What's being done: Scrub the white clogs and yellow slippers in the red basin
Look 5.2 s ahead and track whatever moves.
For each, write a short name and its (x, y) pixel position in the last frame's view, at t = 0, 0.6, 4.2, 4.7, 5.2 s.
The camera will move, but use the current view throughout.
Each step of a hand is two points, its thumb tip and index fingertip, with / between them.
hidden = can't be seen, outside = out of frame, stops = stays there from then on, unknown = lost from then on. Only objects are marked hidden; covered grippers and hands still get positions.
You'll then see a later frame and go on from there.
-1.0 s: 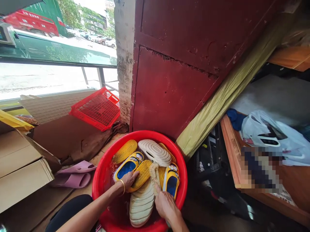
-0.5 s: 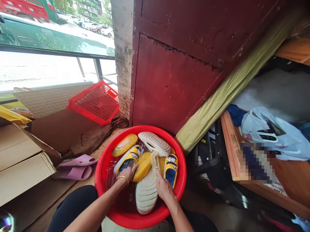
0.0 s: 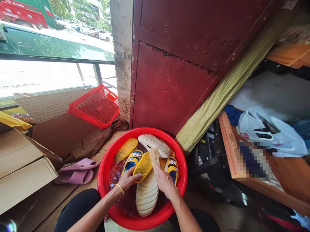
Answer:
scrub brush with blue handle: (155, 160) (153, 158) (144, 166) (138, 191) (136, 198)
white clog: (147, 195) (147, 195) (136, 175) (136, 173) (136, 171)
yellow slipper: (143, 167) (146, 169) (158, 162) stops
left hand: (143, 175)/(142, 168) (143, 179)/(141, 172) (130, 169)/(137, 168) unknown
right hand: (159, 176)/(156, 166) (158, 171)/(154, 161) (148, 185)/(144, 173) (146, 213)/(140, 199) (151, 223)/(141, 211)

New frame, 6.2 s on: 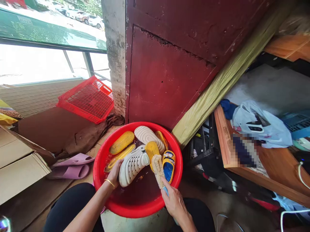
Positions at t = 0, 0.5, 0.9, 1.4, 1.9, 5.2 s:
scrub brush with blue handle: (159, 172) (158, 162) (157, 155) (161, 158) (164, 163) (143, 162)
white clog: (133, 166) (140, 165) (145, 162) (151, 165) (152, 155) hidden
left hand: (127, 160)/(132, 159) (131, 174)/(129, 158) (136, 182)/(137, 165) (138, 179)/(139, 160) (117, 153)/(131, 143) unknown

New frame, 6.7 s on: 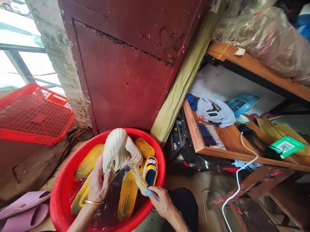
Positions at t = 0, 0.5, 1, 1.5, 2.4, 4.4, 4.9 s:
scrub brush with blue handle: (140, 180) (151, 164) (157, 156) (154, 159) (116, 188) (128, 164) (124, 170)
white clog: (114, 151) (133, 154) (145, 152) (142, 156) stops
yellow slipper: (128, 195) (128, 195) (128, 195) (132, 186) (116, 176) (110, 186) (111, 188)
left hand: (111, 169)/(107, 157) (124, 157)/(125, 152) (134, 152)/(133, 154) (129, 210)/(126, 184) (113, 193)/(101, 175) (104, 188)/(112, 184) (106, 186)/(113, 184)
right hand: (149, 195)/(145, 192) (156, 177)/(153, 174) (161, 172)/(158, 168) (160, 177)/(158, 169) (132, 200)/(126, 197) (133, 180)/(129, 174) (134, 191)/(128, 183)

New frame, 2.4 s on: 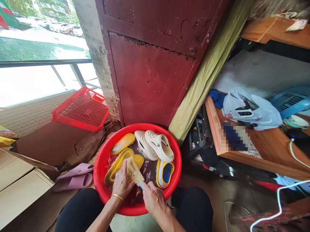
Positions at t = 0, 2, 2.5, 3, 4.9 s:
scrub brush with blue handle: (135, 173) (145, 154) (142, 160) (135, 188) (136, 178)
yellow slipper: (136, 163) (131, 171) (131, 171) (131, 164) (133, 166)
left hand: (133, 177)/(124, 160) (126, 170)/(132, 170) (128, 170)/(133, 169) (126, 167)/(128, 165) (132, 168)/(132, 165)
right hand: (147, 187)/(143, 182) (149, 170)/(146, 163) (149, 179)/(145, 171) (145, 202)/(141, 206) (138, 179)/(134, 183)

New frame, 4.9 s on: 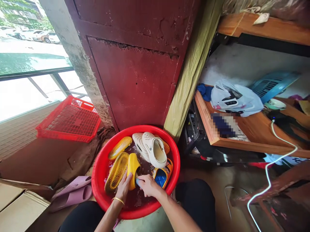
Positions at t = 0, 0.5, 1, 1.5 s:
scrub brush with blue handle: (138, 180) (149, 189) (154, 174) (158, 152)
yellow slipper: (133, 169) (134, 168) (136, 162) (144, 141)
left hand: (133, 172)/(133, 169) (132, 174)/(128, 168) (136, 176)/(127, 161) (145, 143)/(146, 146)
right hand: (140, 181)/(137, 186) (163, 198)/(160, 197) (162, 183)/(157, 179) (166, 167)/(162, 161)

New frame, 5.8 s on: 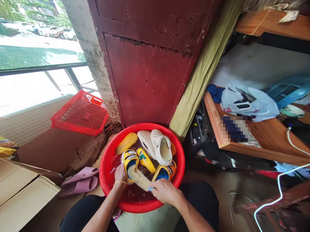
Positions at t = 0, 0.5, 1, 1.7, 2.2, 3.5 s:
scrub brush with blue handle: (140, 180) (146, 158) (151, 172) (158, 151) (154, 154) (138, 170)
yellow slipper with blue insole: hidden (131, 169) (134, 163) (144, 142) stops
yellow slipper with blue insole: (164, 174) (164, 174) (164, 174) (164, 174) (156, 184) hidden
right hand: (155, 189)/(151, 195) (152, 175)/(147, 172) (163, 193)/(158, 184) (166, 166)/(161, 161) (163, 167)/(159, 162) (151, 182)/(145, 178)

